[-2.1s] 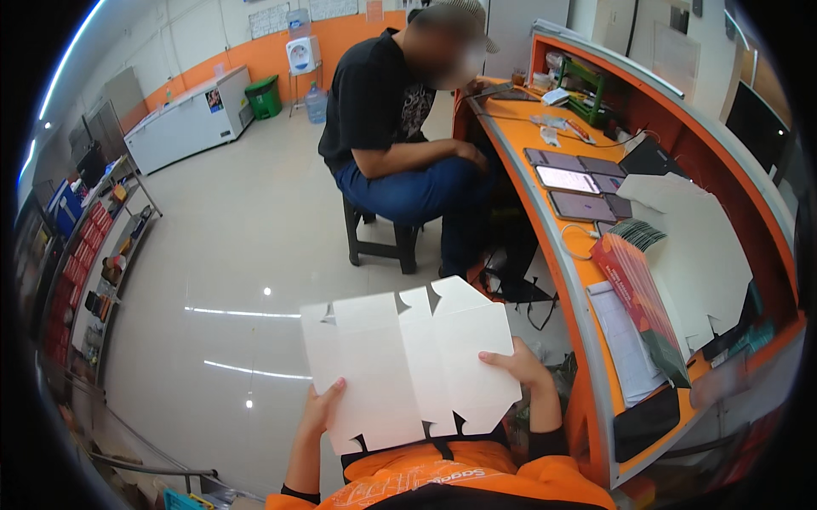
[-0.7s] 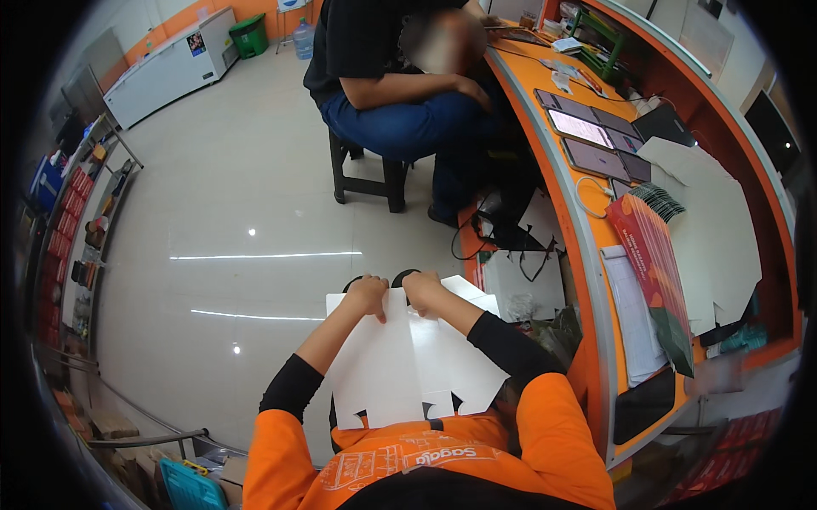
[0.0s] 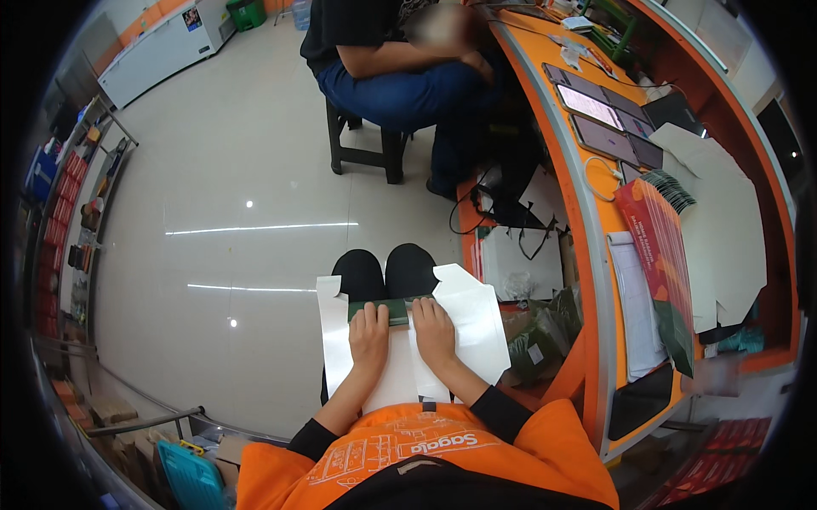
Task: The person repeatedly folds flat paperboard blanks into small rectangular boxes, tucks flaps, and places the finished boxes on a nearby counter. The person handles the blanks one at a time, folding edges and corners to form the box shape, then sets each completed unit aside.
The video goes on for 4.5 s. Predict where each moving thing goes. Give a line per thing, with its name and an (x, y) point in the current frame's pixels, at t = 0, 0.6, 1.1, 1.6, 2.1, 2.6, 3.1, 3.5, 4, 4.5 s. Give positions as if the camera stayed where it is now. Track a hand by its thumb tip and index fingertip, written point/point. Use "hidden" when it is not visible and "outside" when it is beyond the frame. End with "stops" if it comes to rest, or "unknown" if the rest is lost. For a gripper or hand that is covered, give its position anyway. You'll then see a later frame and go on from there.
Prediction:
stack of flat white paperboard blanks: (408, 351) (403, 355) (400, 337) (410, 346) (434, 343) (406, 347) (379, 314) (399, 304) (387, 302) (386, 306)
left hand: (380, 320)/(381, 314) (365, 277)/(366, 256) (325, 295)/(328, 266) (320, 298)/(322, 288) (351, 335)/(335, 324) (333, 294)/(319, 279) (303, 294)/(300, 293) (336, 344)/(335, 346) (361, 357)/(312, 324) (377, 356)/(339, 324)
right hand: (416, 316)/(418, 303) (409, 293)/(409, 282) (374, 291)/(358, 260) (363, 288)/(362, 283) (372, 320)/(367, 297) (365, 290)/(355, 272) (434, 312)/(461, 284) (437, 277)/(467, 250) (373, 303)/(387, 291) (346, 318)/(358, 328)

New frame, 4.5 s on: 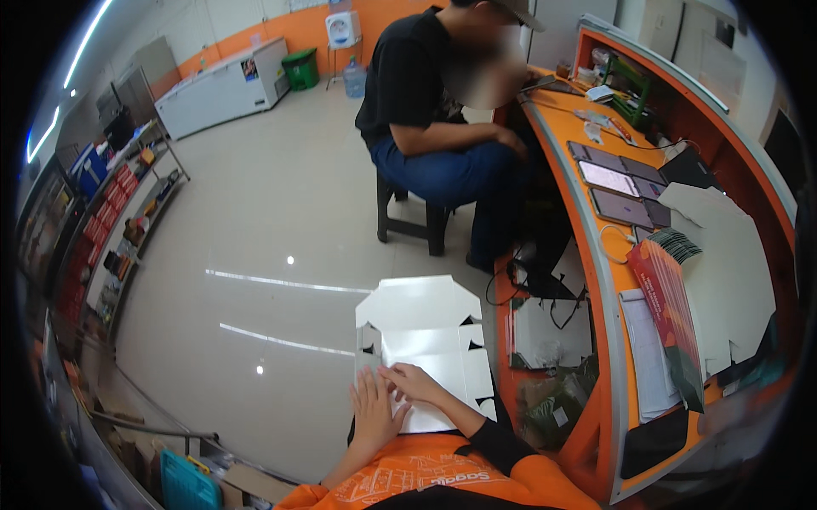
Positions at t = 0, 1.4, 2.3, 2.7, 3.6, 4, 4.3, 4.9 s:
stack of flat white paperboard blanks: (424, 354) (386, 330) (386, 330) (386, 330) (386, 330) (432, 368) (432, 365) (429, 362)
red, green and white box blank: (424, 354) (454, 332) (473, 318) (467, 322) (713, 248) (745, 315) (733, 311) (715, 296)
left hand: (408, 407)/(376, 374) (399, 392)/(412, 378) (416, 391)/(398, 343) (414, 384)/(384, 339) (414, 343)/(400, 305) (370, 389)/(347, 356) (382, 401)/(353, 364) (399, 400)/(390, 367)
right hand: (383, 369)/(392, 381) (442, 346)/(425, 357) (482, 328)/(477, 307) (447, 336)/(464, 320) (632, 278)/(618, 249) (696, 272)/(692, 265) (678, 278)/(674, 278) (606, 264)/(614, 258)

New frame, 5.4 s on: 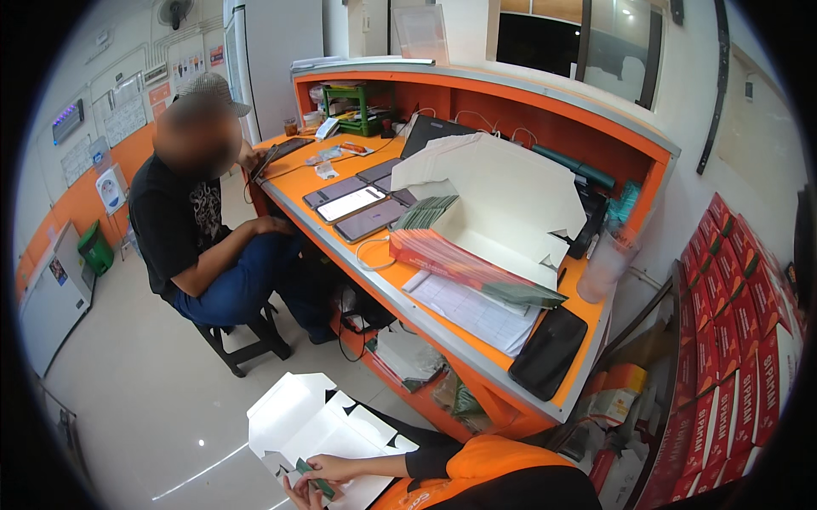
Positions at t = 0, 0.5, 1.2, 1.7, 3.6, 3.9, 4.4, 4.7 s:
stack of flat white paperboard blanks: (322, 433) (269, 440) (364, 479) (364, 479) (323, 448) stops
red, green and white box blank: (325, 436) (321, 418) (318, 404) (332, 401) (287, 242) (543, 185) (524, 204) (512, 215)
left hand: (305, 484)/(291, 476) (313, 492)/(288, 472) (320, 475)/(294, 453) (327, 486)/(288, 466) (303, 483)/(276, 476) (342, 501)/(288, 497) (335, 504)/(286, 488) (332, 499)/(291, 483)
right hand: (303, 475)/(309, 474) (295, 431)/(291, 433) (298, 446)/(291, 435) (324, 432)/(308, 434) (326, 334)/(285, 316) (500, 250)/(480, 219) (498, 255)/(490, 251) (482, 248)/(477, 256)

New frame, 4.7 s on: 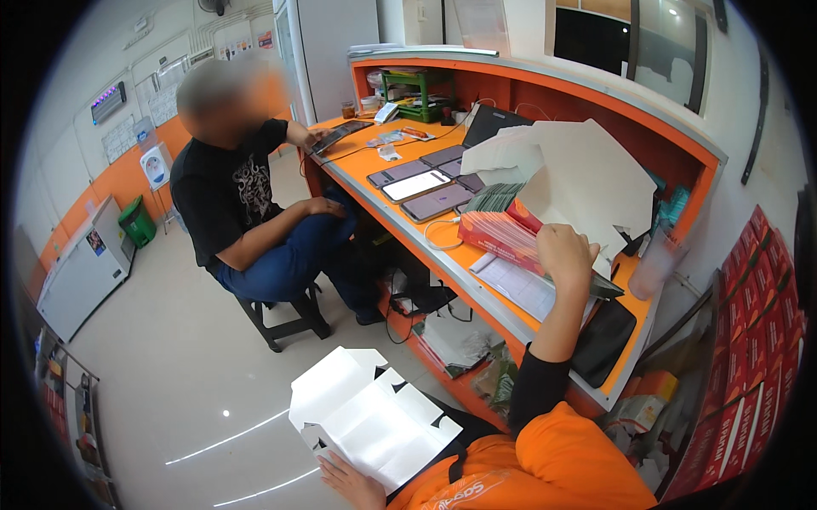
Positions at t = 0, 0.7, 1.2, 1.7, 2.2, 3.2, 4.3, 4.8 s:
stack of flat white paperboard blanks: (370, 421) (371, 423) (373, 421) (364, 423) (361, 419) (361, 420) (316, 470) (313, 478)
red, green and white box blank: (577, 207) (560, 215) (554, 206) stops
left hand: (365, 475)/(327, 455) (379, 456)/(337, 448) (360, 440)/(364, 446) (324, 456)/(342, 456) (351, 464)/(346, 458) (330, 466)/(316, 464) (351, 498)/(335, 486) (323, 502)/(326, 493)
right hand: (552, 234)/(545, 242) (520, 235)/(518, 247) (406, 325)/(411, 315) (348, 459)/(354, 453) (352, 458)/(357, 458) (349, 457)/(351, 457) (354, 455)/(355, 455) (359, 478)/(348, 461)

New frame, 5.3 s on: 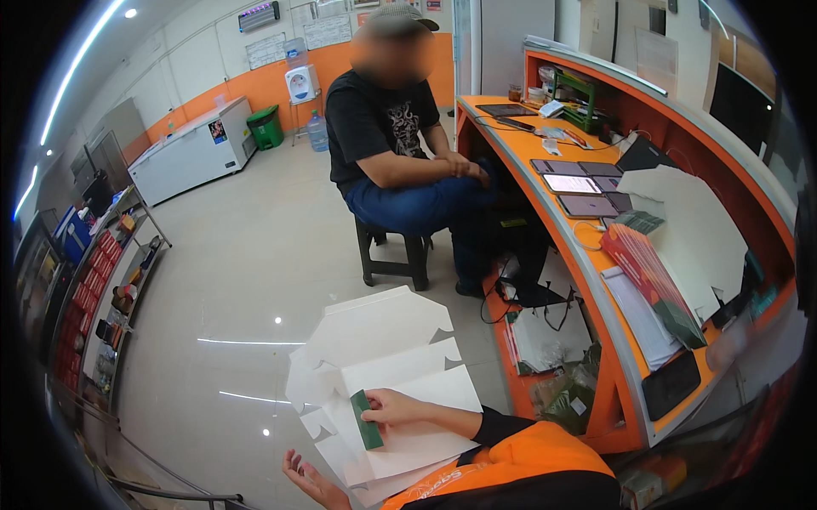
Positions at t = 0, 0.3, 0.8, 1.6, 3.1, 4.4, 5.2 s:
stack of flat white paperboard blanks: (322, 405) (346, 386) (375, 380) (382, 333) (382, 333) (382, 333) (422, 367)
red, green and white box blank: (398, 376) (425, 355) (441, 341) (440, 321) (502, 275) (431, 277) (709, 242)
left hand: (314, 460)/(296, 449) (348, 437)/(327, 428) (366, 420)/(374, 418) (425, 402)/(416, 374) (434, 372)/(417, 321) (392, 353)/(379, 334) (387, 412)/(340, 393)
right hand: (362, 416)/(359, 410) (388, 387)/(387, 376) (414, 376)/(410, 369) (426, 352)/(419, 348) (454, 359)/(453, 317) (456, 336)/(436, 324) (670, 270)/(672, 254)

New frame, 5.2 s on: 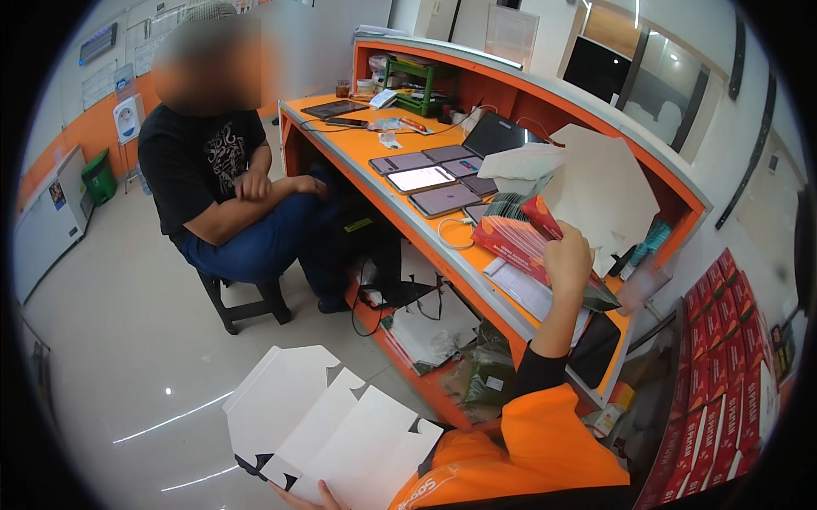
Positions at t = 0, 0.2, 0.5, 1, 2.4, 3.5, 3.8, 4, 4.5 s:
stack of flat white paperboard blanks: (329, 427) (328, 427) (330, 428) (330, 428) (268, 447) (273, 442) stops
red, green and white box blank: (594, 210) (606, 208) (586, 223) (567, 224) (561, 219) stops
red, green and white box blank: (329, 427) (328, 427) (329, 428) (330, 428) (337, 412) (327, 360) (323, 364) (319, 360) (293, 360)
left hand: (325, 482)/(270, 483) (322, 482)/(268, 482) (318, 481)/(267, 479) (322, 478)/(283, 469) (307, 507)/(290, 493) (339, 459)/(308, 433) (333, 458)/(303, 434) (341, 457)/(309, 433) (335, 459)/(288, 443)
right hand: (554, 246)/(551, 229) (566, 245)/(564, 227) (562, 254)/(558, 243) (539, 236)/(541, 239) (326, 475)/(316, 470) (325, 435)/(322, 432) (326, 437)/(314, 434) (327, 434)/(315, 433) (324, 451)/(309, 450)

